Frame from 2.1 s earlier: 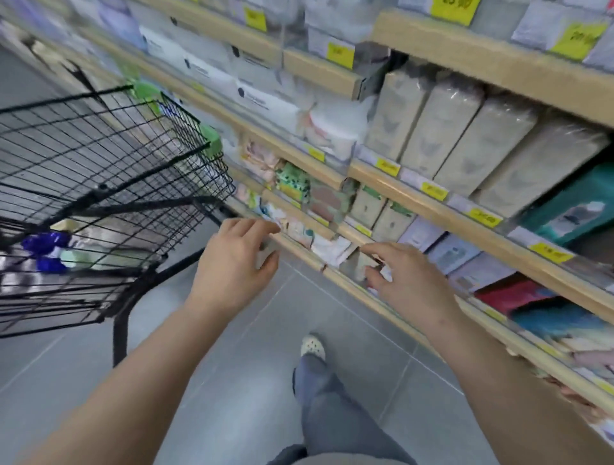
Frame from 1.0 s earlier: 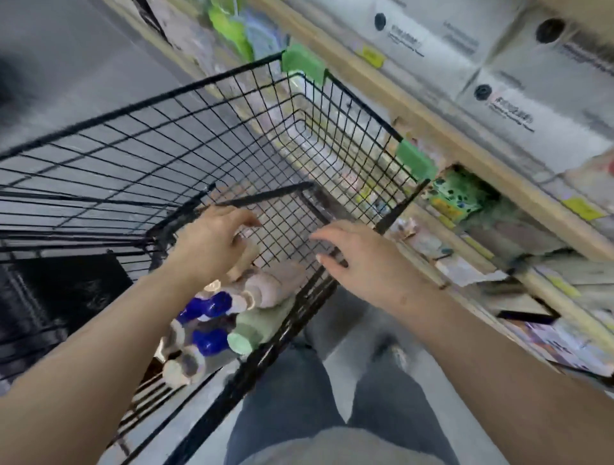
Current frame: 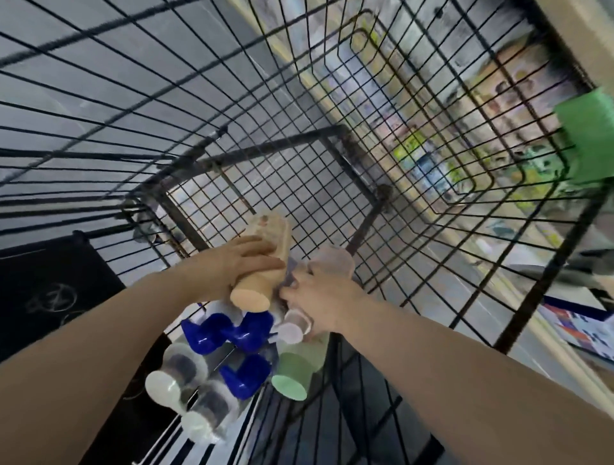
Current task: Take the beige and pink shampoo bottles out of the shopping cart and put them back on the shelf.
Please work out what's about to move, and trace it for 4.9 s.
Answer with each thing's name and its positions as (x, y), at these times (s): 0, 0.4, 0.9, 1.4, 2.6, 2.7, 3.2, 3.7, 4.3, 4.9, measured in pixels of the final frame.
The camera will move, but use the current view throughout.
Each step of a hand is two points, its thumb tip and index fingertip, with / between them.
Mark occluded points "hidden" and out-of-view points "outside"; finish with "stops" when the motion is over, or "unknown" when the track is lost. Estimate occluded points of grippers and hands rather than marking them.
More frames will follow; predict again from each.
beige shampoo bottle: (264, 259) (281, 218) (294, 215) (371, 175) hidden hidden hidden hidden hidden hidden
pink pump shampoo bottle: (321, 278) (348, 238) (347, 230) (493, 204) hidden hidden hidden hidden hidden hidden
left hand: (240, 308)/(284, 261) (285, 237)/(296, 200) (301, 234)/(297, 200) (407, 214)/(387, 141) unknown
right hand: (297, 330)/(277, 293) (354, 260)/(333, 217) (344, 246)/(341, 206) (496, 217)/(579, 147) unknown

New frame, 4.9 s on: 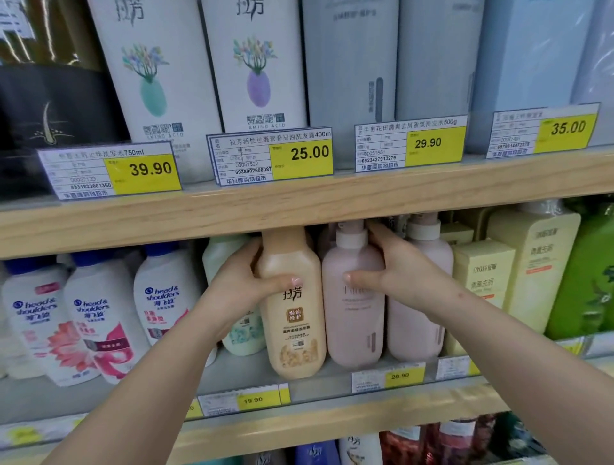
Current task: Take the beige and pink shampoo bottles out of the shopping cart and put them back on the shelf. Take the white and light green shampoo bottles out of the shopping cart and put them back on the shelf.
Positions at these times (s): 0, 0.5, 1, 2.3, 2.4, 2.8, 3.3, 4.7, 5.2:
beige shampoo bottle: (292, 307) (293, 307) (292, 306) (307, 294) stops
pink pump shampoo bottle: (354, 299) (353, 300) (353, 299) (266, 384) stops
left hand: (305, 279)/(291, 244) (300, 271)/(287, 237) (299, 276)/(285, 239) outside outside unknown
right hand: (342, 266)/(350, 213) (339, 241)/(354, 216) (347, 253)/(354, 213) outside outside outside outside unknown

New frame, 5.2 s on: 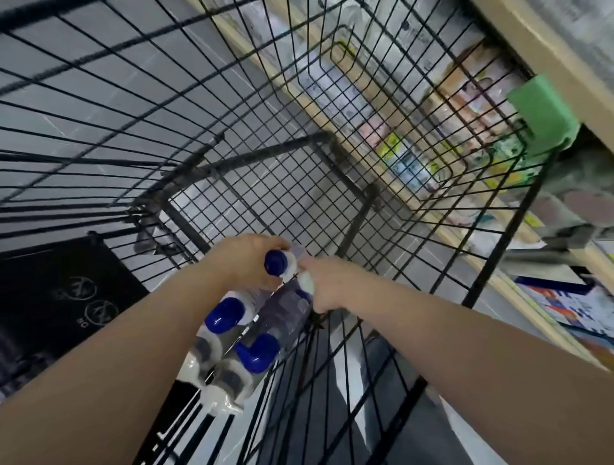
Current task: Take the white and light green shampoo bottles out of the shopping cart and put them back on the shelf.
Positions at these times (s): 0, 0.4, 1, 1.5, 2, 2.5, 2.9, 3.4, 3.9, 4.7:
white shampoo bottle with blue pump and pink flower: (285, 262) (280, 268) (292, 232) (402, 196) hidden hidden hidden hidden hidden hidden
light green shampoo bottle: (306, 282) (320, 261) (339, 240) (514, 206) hidden hidden hidden hidden hidden hidden
left hand: (281, 280)/(291, 243) (259, 293)/(277, 259) (295, 242)/(291, 207) (479, 101)/(470, 77) unknown
right hand: (315, 303)/(301, 268) (334, 274)/(323, 236) (343, 245)/(340, 210) (569, 155)/outside unknown

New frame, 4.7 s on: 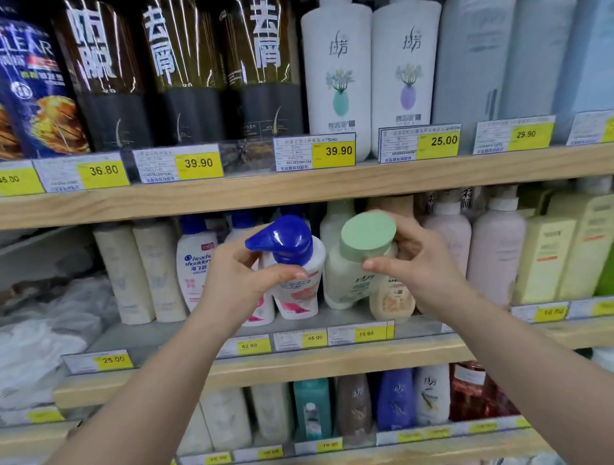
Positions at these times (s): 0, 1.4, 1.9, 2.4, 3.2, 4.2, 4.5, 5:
beige shampoo bottle: (392, 286) (392, 286) (392, 286) (392, 286) (393, 266) (396, 269) (400, 262) (400, 262)
light green shampoo bottle: (357, 261) (343, 268) (343, 268) (344, 268) (353, 269) (351, 268) (344, 265) (344, 265)
left hand: (313, 275)/(309, 243) (301, 280)/(287, 227) (299, 278)/(287, 225) (300, 277)/(281, 226) (357, 262)/(372, 208) (344, 298)/(350, 244) (310, 302)/(310, 270) outside
right hand: (352, 271)/(363, 220) (331, 219)/(345, 194) (329, 223)/(342, 196) (332, 236)/(344, 206) (376, 210)/(399, 191) (389, 232)/(415, 201) (374, 257)/(373, 248) outside/(75, 454)

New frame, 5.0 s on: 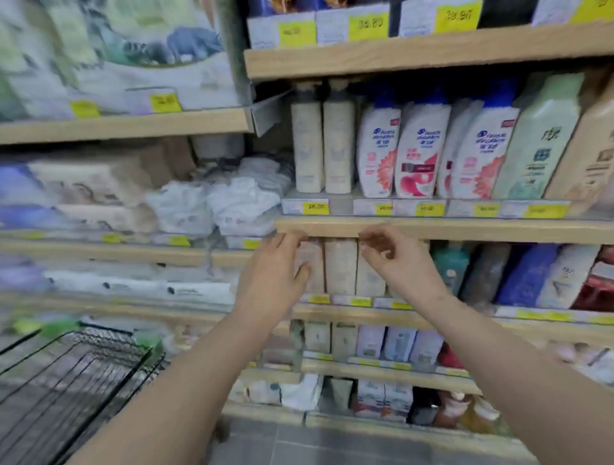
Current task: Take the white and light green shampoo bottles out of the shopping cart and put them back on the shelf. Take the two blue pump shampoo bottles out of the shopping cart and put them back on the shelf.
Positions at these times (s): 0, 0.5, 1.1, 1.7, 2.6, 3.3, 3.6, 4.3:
left hand: (308, 256)/(305, 229) (122, 408)/(122, 377) (54, 431)/(50, 410) outside outside outside outside outside
right hand: (362, 246)/(355, 236) (213, 351)/(212, 338) (143, 370)/(139, 362) outside outside outside outside outside

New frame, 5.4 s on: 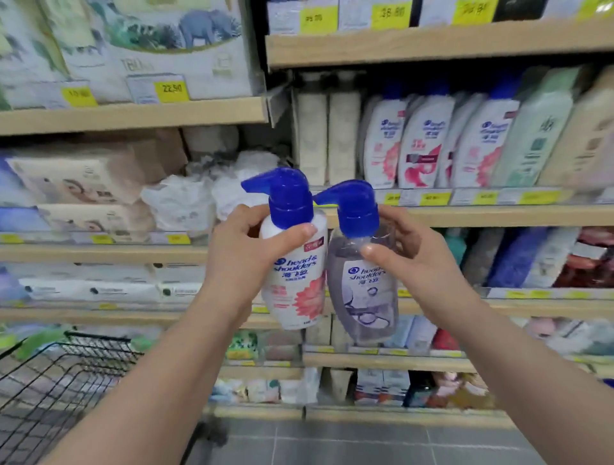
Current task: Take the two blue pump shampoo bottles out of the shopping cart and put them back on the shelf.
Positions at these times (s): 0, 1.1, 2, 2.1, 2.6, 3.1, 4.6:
small white shampoo bottle with blue pump: (294, 264) (405, 98) (404, 136) (401, 139) (400, 142) (401, 140) (418, 130)
clear purple shampoo bottle with blue pump: (363, 278) (465, 97) (447, 134) (447, 133) (444, 138) (445, 137) (460, 132)
left hand: (315, 229)/(300, 210) (429, 105)/(424, 76) (411, 120)/(408, 107) (407, 123)/(400, 108) (396, 145)/(394, 116) (396, 144)/(393, 119) (404, 192)/(398, 161)
right hand: (348, 247)/(361, 211) (458, 126)/(483, 61) (449, 116)/(450, 92) (448, 114)/(449, 92) (450, 117)/(447, 98) (450, 121)/(455, 92) (478, 195)/(475, 167)

